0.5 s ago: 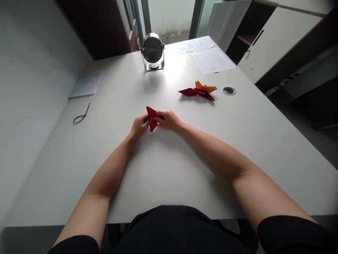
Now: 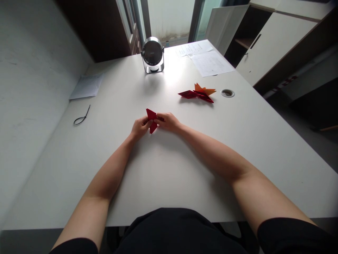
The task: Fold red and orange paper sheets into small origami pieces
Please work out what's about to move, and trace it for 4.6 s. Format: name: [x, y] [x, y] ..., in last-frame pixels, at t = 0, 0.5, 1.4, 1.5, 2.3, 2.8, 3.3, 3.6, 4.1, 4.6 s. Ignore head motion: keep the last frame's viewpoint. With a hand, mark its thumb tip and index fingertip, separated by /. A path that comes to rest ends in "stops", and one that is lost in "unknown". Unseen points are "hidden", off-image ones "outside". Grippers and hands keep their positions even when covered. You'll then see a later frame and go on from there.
red folded origami paper: [153, 121] [152, 119] [148, 117] [147, 116] [148, 118] [153, 116] [150, 115] stops
right hand: [155, 121]/[158, 123] [156, 120]/[159, 123] [156, 122]/[156, 124] [156, 122]/[156, 123] [154, 121]/[155, 123] [159, 111]/[160, 117] [158, 113]/[156, 109] [156, 119]/[154, 114] [157, 118]/[157, 118] [160, 115]/[160, 116]

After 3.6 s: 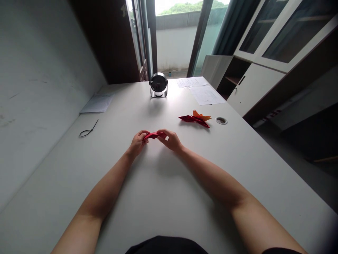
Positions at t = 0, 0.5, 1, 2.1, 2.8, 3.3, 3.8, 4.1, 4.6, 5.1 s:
red folded origami paper: [154, 135] [152, 135] [154, 133] [189, 125] [195, 125] stops
left hand: [147, 134]/[149, 134] [141, 129]/[145, 134] [147, 133]/[148, 132] [149, 139]/[151, 138] [153, 142]/[153, 134] unknown
right hand: [158, 138]/[157, 134] [159, 138]/[159, 138] [162, 135]/[162, 136] [183, 134]/[184, 133] [166, 142]/[166, 131] [164, 146]/[163, 133] stops

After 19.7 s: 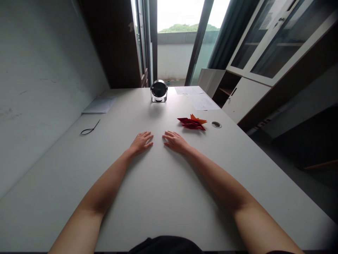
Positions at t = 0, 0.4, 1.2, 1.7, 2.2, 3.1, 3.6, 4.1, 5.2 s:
red folded origami paper: [191, 126] [191, 126] [191, 126] [191, 126] [191, 126] [188, 128] [162, 136] [160, 139] [161, 139]

